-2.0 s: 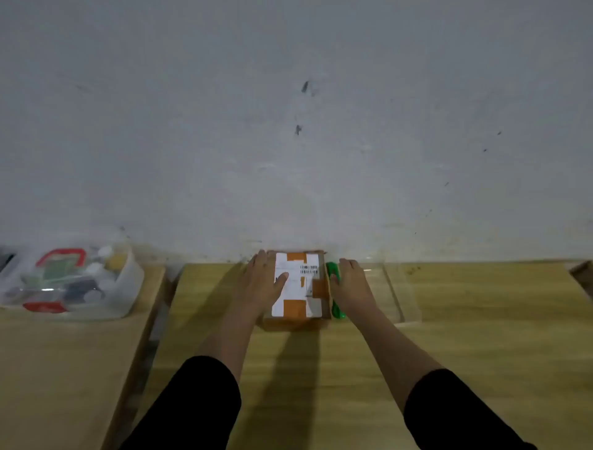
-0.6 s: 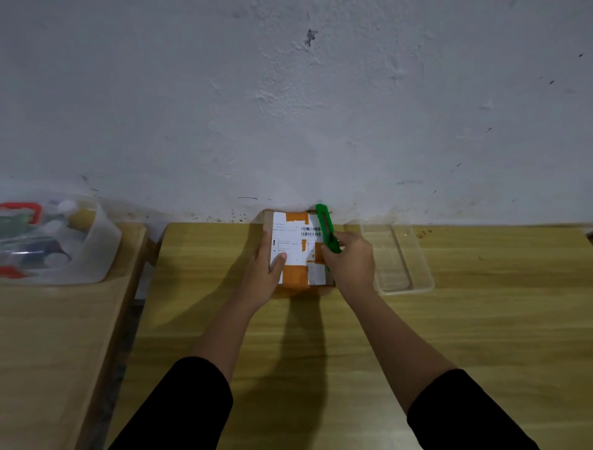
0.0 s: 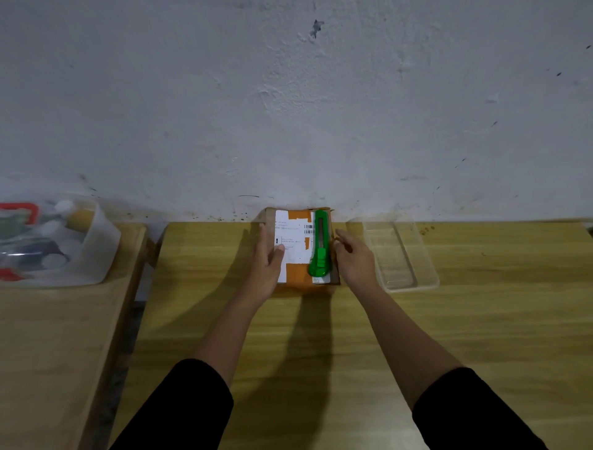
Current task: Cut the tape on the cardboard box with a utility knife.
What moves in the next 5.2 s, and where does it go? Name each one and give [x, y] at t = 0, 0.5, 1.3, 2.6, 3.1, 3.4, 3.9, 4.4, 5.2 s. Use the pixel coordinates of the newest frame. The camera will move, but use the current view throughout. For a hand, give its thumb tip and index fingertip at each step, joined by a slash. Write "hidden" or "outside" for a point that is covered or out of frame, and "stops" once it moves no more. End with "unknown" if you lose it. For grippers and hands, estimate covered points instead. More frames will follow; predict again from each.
cardboard box with white label and orange tape: [300, 250] [311, 321] [336, 394] [301, 355] [301, 354] [299, 354] [299, 352] [303, 358] [335, 379]
green utility knife: [321, 244] [321, 244] [392, 338] [358, 322] [357, 315] [354, 312] [359, 324] [399, 355] [394, 351]
left hand: [282, 245]/[263, 221] [291, 322]/[265, 289] [304, 391]/[291, 348] [261, 343]/[235, 317] [261, 342]/[236, 316] [260, 343]/[235, 318] [256, 343]/[234, 319] [262, 366]/[233, 348] [321, 397]/[290, 357]
right hand: [339, 239]/[338, 229] [354, 313]/[350, 295] [404, 381]/[403, 354] [379, 348]/[373, 347] [378, 345]/[370, 338] [373, 341]/[368, 339] [382, 348]/[381, 354] [428, 390]/[420, 390] [422, 384]/[414, 395]

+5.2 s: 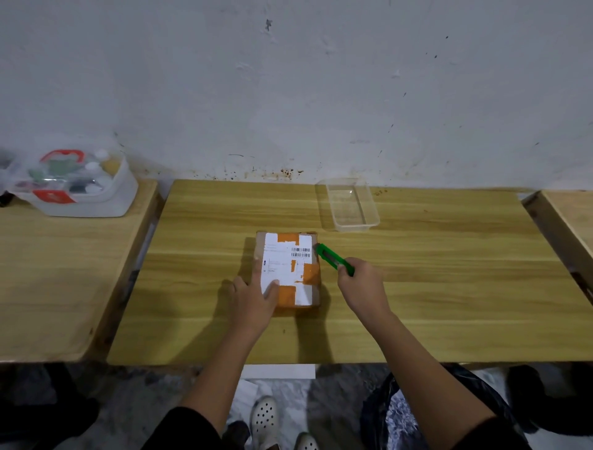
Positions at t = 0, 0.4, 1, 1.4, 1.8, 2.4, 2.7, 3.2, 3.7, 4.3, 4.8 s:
cardboard box with white label and orange tape: [287, 271] [288, 271] [288, 271] [288, 272] [288, 270] [288, 271] [289, 270] [289, 270] [289, 270] [292, 275] [283, 258]
green utility knife: [335, 259] [334, 251] [338, 254] [337, 264] [341, 272] [341, 284] [340, 280] [336, 281] [342, 295] [351, 263] [350, 255]
left hand: [275, 278]/[256, 256] [276, 278]/[258, 254] [275, 277]/[258, 254] [277, 278]/[258, 255] [275, 277]/[255, 255] [274, 276]/[253, 255] [277, 279]/[253, 262] [277, 280]/[251, 265] [276, 280]/[251, 264] [294, 259]/[278, 223] [281, 245]/[250, 227]
right hand: [343, 265]/[337, 273] [343, 257]/[339, 265] [346, 260]/[341, 268] [345, 271]/[340, 282] [351, 276]/[346, 287] [349, 291]/[350, 304] [348, 285]/[346, 293] [344, 289]/[345, 295] [351, 304]/[353, 310] [359, 271]/[353, 271] [357, 261]/[351, 261]

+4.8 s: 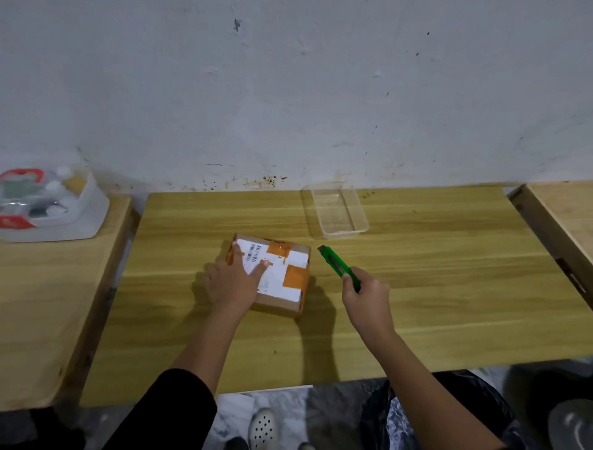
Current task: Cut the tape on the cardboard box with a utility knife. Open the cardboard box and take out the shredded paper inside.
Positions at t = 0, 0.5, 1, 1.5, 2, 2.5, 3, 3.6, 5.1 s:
cardboard box with white label and orange tape: [270, 274] [277, 277] [276, 278] [277, 278] [276, 278] [262, 278] [247, 262] [235, 238] [264, 283]
green utility knife: [340, 267] [334, 266] [331, 268] [337, 289] [353, 276] [332, 253] [307, 229] [295, 218] [285, 206]
left hand: [266, 260]/[233, 242] [265, 278]/[232, 260] [266, 277]/[231, 261] [264, 277]/[229, 262] [264, 280]/[229, 264] [246, 268]/[223, 240] [231, 264]/[196, 247] [209, 226]/[198, 209] [219, 270]/[215, 256]
right hand: [348, 274]/[342, 274] [341, 278]/[336, 281] [338, 278]/[337, 285] [347, 302]/[348, 313] [358, 286]/[356, 292] [335, 262]/[329, 251] [305, 235]/[299, 227] [286, 213]/[290, 212] [296, 309]/[307, 312]

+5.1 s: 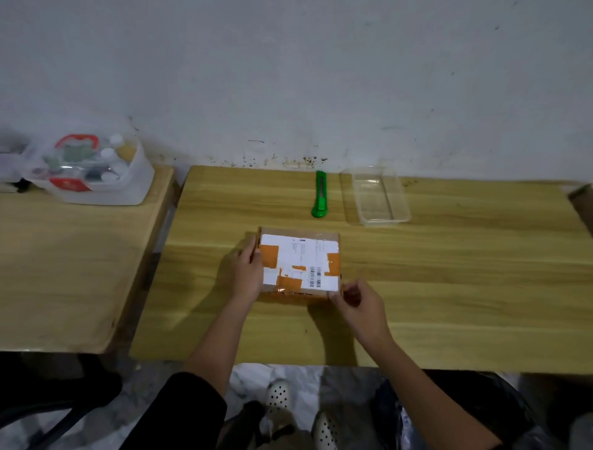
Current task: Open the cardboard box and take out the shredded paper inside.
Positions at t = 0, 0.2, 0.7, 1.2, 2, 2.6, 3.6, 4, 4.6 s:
cardboard box with white label and orange tape: [298, 264] [311, 272] [310, 272] [309, 270] [311, 248] stops
left hand: [258, 247]/[254, 233] [272, 265]/[266, 247] [275, 282]/[264, 258] [277, 244]/[272, 225] [299, 207]/[288, 177] [287, 231]/[277, 205] [305, 300]/[302, 248] [309, 297]/[304, 248] [312, 300]/[304, 254]
right hand: [330, 293]/[341, 297] [344, 302]/[352, 298] [323, 303]/[320, 296] [334, 248]/[335, 255] [337, 197]/[347, 173] [328, 235]/[337, 209] [319, 302]/[313, 245] [313, 293]/[312, 244] [303, 288]/[304, 253]

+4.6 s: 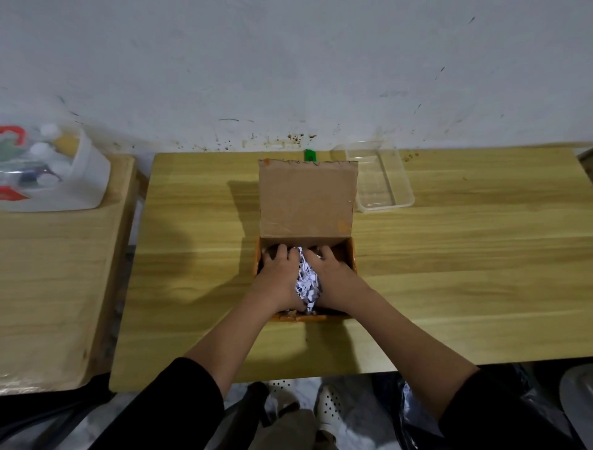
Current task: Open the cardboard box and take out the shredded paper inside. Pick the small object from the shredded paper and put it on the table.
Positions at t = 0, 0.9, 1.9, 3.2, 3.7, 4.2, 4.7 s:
cardboard box with white label and orange tape: [306, 246] [306, 246] [306, 246] [306, 246] [306, 246] [296, 254] [300, 251]
bunch of white shredded paper: [307, 280] [308, 274] [360, 219] [422, 275] [419, 277] [438, 275] [438, 275]
left hand: [311, 306]/[298, 253] [311, 287]/[297, 246] [368, 247]/[359, 187] [435, 272]/[433, 255] [433, 263]/[422, 255] [255, 241]/[241, 224] [254, 246]/[250, 232]
right hand: [300, 292]/[298, 251] [316, 286]/[303, 242] [360, 244]/[365, 178] [460, 282]/[453, 271] [461, 258]/[456, 244] [332, 283]/[322, 271] [317, 283]/[310, 284]

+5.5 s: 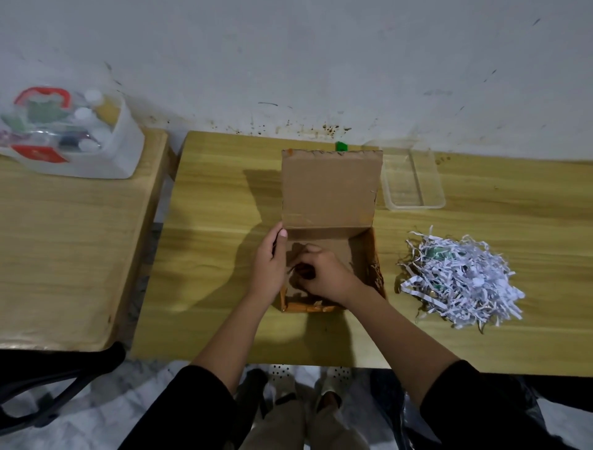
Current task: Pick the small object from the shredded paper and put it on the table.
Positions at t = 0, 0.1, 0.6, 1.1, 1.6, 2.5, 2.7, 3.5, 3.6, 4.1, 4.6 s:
bunch of white shredded paper: [461, 280] [461, 280] [461, 280] [461, 280] [465, 281] [478, 282] [479, 285] [473, 279] [473, 278] [471, 278] [473, 283]
small mint-green object on cardboard backing: hidden hidden hidden hidden hidden [462, 259] [459, 259] [512, 198] [504, 200] [504, 204] [506, 205]
left hand: [283, 230]/[281, 218] [282, 231]/[281, 218] [283, 230]/[281, 218] [292, 220]/[284, 206] [475, 294]/[477, 258] [433, 251]/[432, 228] [451, 272]/[444, 243] [434, 273]/[425, 247] [435, 272]/[426, 246] [423, 266]/[425, 246] [434, 280]/[430, 262]
right hand: [299, 281]/[289, 266] [295, 291]/[284, 275] [290, 286]/[283, 285] [339, 248]/[336, 246] [498, 296]/[491, 278] [509, 258]/[502, 246] [466, 260]/[457, 251] [526, 207]/[526, 200] [517, 207]/[517, 202] [514, 224]/[515, 212] [497, 290]/[489, 282]

